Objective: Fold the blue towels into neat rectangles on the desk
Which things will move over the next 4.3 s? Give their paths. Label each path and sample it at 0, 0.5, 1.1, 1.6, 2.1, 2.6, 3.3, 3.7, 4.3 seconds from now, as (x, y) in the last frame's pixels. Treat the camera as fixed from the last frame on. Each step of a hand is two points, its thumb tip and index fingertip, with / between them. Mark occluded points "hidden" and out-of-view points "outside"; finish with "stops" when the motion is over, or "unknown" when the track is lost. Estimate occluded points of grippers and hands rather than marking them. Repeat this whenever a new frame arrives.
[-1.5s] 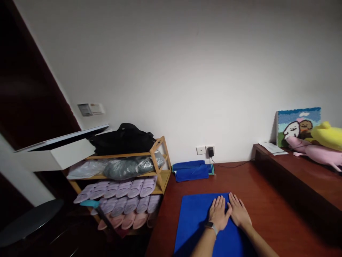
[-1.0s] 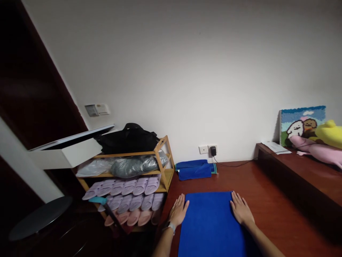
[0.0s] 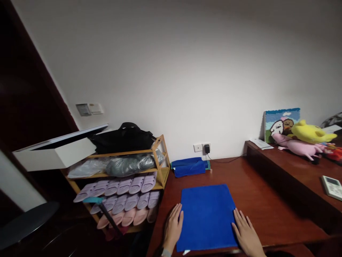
left hand: (183, 211)/(185, 204) (234, 237)/(229, 217) (186, 242)/(185, 224) (236, 236)/(231, 218) (189, 239)/(187, 223) (225, 218)/(221, 203) (184, 214)/(180, 205) (179, 213)/(179, 205) (222, 207)/(217, 196)
right hand: (233, 224)/(232, 211) (233, 225)/(230, 213) (236, 229)/(233, 216) (236, 235)/(233, 222) (233, 221)/(232, 209) (230, 214)/(229, 204) (231, 213)/(231, 203) (226, 201)/(226, 193) (226, 202)/(225, 193)

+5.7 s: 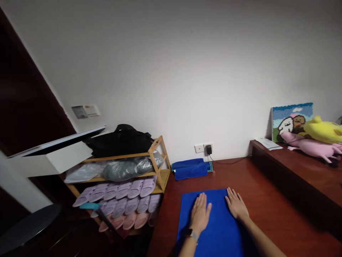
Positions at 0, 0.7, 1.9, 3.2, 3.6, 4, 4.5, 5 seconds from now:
blue towel: (211, 222) (211, 222) (212, 221) (243, 204) (244, 204) (244, 193) (245, 176) (245, 171)
left hand: (208, 204)/(206, 195) (190, 200)/(185, 194) (173, 211)/(175, 205) (175, 207)/(176, 203) unknown
right hand: (226, 197)/(227, 189) (227, 197)/(228, 189) (208, 242)/(211, 225) (236, 222)/(237, 210) (237, 219)/(238, 208) (238, 207)/(238, 197) (240, 185)/(239, 178) (241, 179)/(240, 173)

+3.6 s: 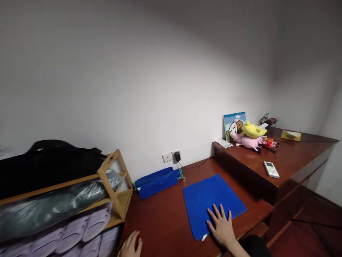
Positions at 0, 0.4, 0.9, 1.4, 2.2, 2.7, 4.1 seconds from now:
blue towel: (212, 203) (212, 193) (211, 176) (211, 172) stops
blue towel: (157, 183) (157, 183) (157, 183) (157, 183) (158, 185) (164, 213) (191, 245)
right hand: (207, 221)/(207, 209) (208, 208)/(207, 198) (208, 186)/(207, 180) (208, 180)/(208, 175) (167, 192)/(161, 188) (180, 225)/(171, 224) outside

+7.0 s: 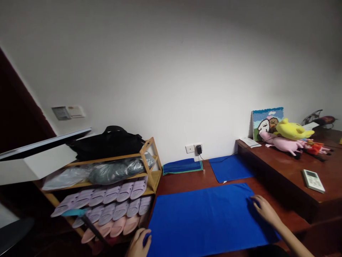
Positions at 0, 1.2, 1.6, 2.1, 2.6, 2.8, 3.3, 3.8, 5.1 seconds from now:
right hand: (253, 202)/(249, 199) (244, 194)/(243, 188) (217, 194)/(217, 185) (184, 204)/(187, 194) (240, 191)/(239, 184) (239, 191)/(239, 184) (229, 190)/(228, 184) (187, 202)/(188, 193) (179, 206)/(181, 196)

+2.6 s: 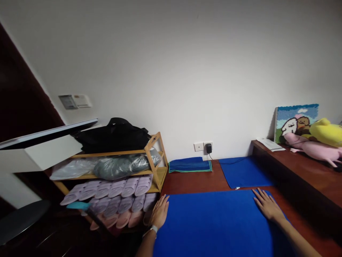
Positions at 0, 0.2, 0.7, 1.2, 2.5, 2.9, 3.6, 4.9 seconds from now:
left hand: (167, 203)/(169, 196) (167, 206)/(169, 198) (169, 206)/(169, 198) (168, 206)/(169, 198) (168, 206)/(169, 197) (168, 205)/(168, 197) (168, 206)/(168, 197) (170, 230)/(171, 216)
right hand: (255, 200)/(253, 191) (255, 200)/(253, 190) (243, 198)/(241, 190) (194, 207)/(195, 196) (186, 211)/(187, 198) (232, 202)/(233, 193) (245, 205)/(246, 195) (289, 237)/(283, 225)

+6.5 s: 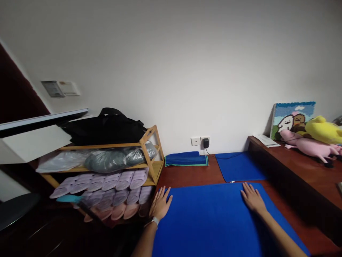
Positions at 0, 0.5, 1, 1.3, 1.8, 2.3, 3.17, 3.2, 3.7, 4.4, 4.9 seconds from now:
right hand: (241, 192)/(242, 184) (254, 191)/(255, 184) (190, 202)/(191, 190) (226, 194)/(227, 185) (257, 190)/(258, 184) (196, 200)/(197, 188) (258, 192)/(255, 183) (257, 191)/(255, 183) (194, 197)/(195, 186) (257, 190)/(257, 183) (221, 192)/(219, 183)

